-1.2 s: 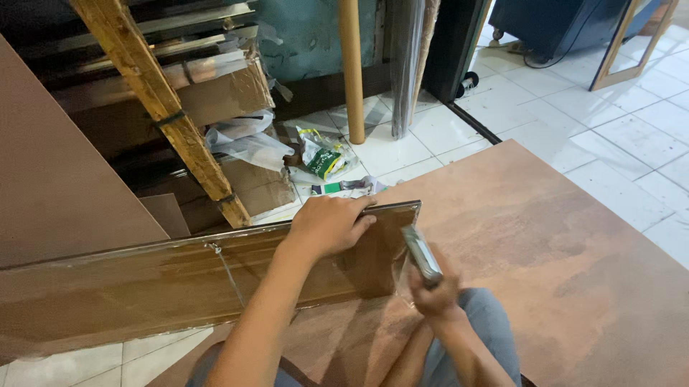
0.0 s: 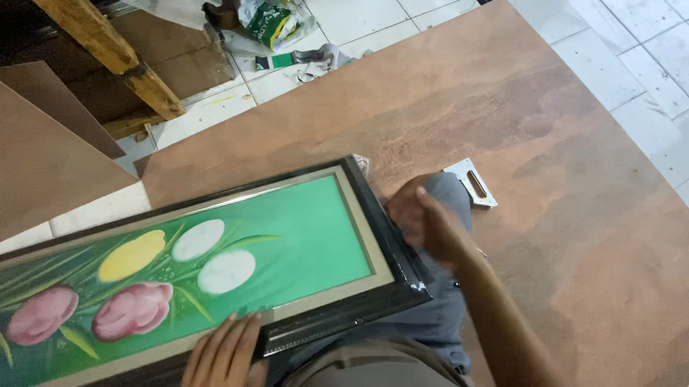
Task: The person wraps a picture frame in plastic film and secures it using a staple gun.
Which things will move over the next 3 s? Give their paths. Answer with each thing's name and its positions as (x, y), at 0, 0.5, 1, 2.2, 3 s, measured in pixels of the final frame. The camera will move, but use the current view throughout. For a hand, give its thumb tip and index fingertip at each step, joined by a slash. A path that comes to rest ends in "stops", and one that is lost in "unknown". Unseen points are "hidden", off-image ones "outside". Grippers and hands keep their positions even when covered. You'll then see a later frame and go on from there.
plastic-wrapped framed tulip painting: (178, 274) (154, 271) (151, 292) (295, 153) (315, 134)
right hand: (419, 189)/(397, 203) (376, 183)/(347, 210) (395, 183)/(358, 210) (558, 34)/(499, 91) (426, 51)/(421, 30)

